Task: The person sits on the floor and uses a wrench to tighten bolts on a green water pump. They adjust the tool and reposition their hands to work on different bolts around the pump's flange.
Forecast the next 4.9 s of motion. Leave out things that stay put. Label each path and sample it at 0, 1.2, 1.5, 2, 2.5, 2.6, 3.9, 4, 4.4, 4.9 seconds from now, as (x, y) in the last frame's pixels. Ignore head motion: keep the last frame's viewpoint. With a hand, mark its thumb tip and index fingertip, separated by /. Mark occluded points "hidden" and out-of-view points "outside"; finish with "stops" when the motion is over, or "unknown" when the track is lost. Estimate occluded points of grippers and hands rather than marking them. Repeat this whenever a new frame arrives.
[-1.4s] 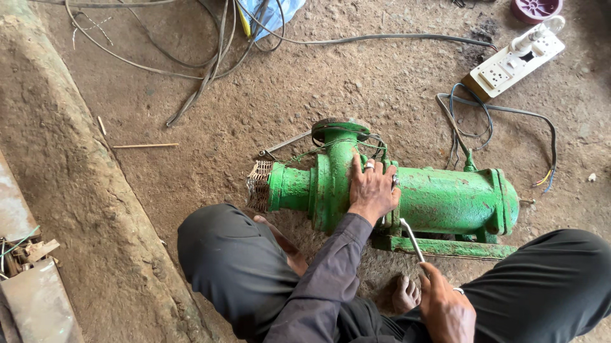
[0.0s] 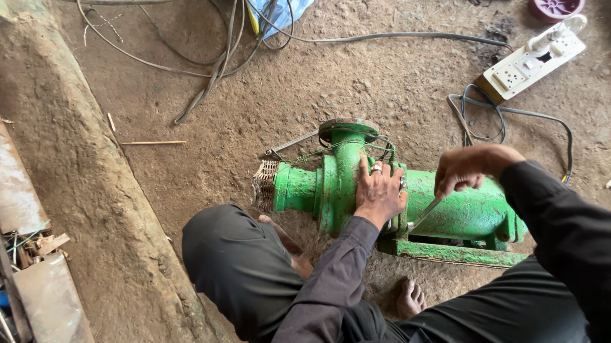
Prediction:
silver ring wrench: (435, 202) (427, 266) (452, 258) (456, 224) (436, 203) (437, 204) (444, 260) (449, 257) (445, 257) (433, 271)
right hand: (442, 197)/(436, 198) (430, 286)/(438, 269) (459, 273)/(464, 265) (463, 221)/(469, 227) (437, 196)/(451, 202) (439, 196)/(452, 204) (451, 271)/(455, 266) (455, 265)/(461, 262) (441, 262)/(448, 261) (427, 249)/(437, 247)

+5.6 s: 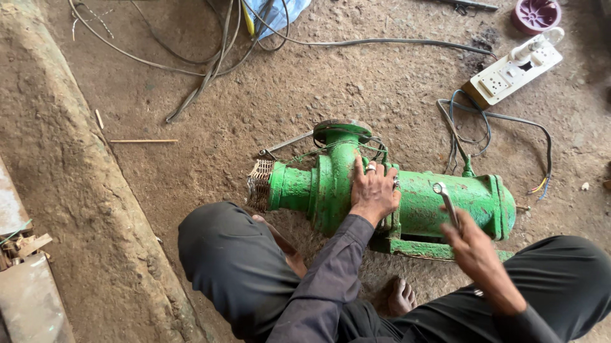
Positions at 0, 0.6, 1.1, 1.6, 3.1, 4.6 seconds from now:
silver ring wrench: (458, 233) (459, 210) (428, 193) (425, 191) (470, 255) (435, 260)
right hand: (448, 226)/(449, 214) (440, 213)/(448, 223) (417, 204)/(419, 209) (415, 202)/(411, 207) (461, 252)/(449, 238) (426, 258)/(425, 238)

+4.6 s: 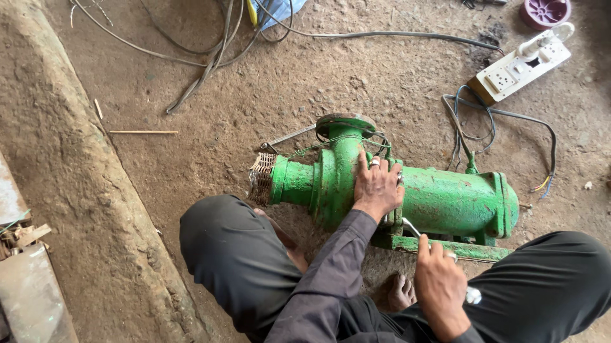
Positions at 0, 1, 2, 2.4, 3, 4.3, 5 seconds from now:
silver ring wrench: (438, 257) (461, 241) (440, 202) (441, 254) (455, 256) (443, 249) (424, 258)
right hand: (428, 255)/(428, 235) (451, 238)/(442, 229) (430, 200)/(434, 204) (437, 256)/(428, 240) (447, 256)/(442, 244) (439, 246)/(430, 238) (425, 272)/(425, 243)

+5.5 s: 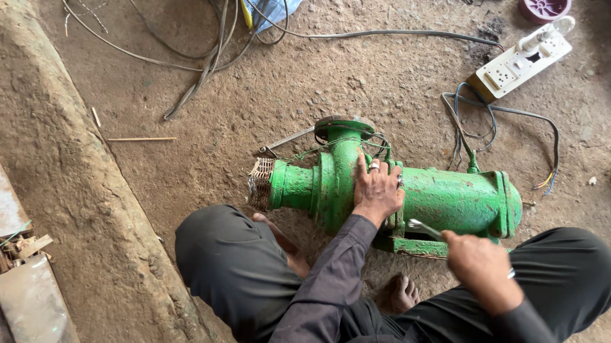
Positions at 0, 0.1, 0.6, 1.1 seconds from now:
silver ring wrench: (460, 247) (465, 239) (441, 209) (436, 205)
right hand: (454, 241)/(445, 236) (460, 236)/(455, 235) (435, 212)/(445, 213) (426, 209)/(435, 201)

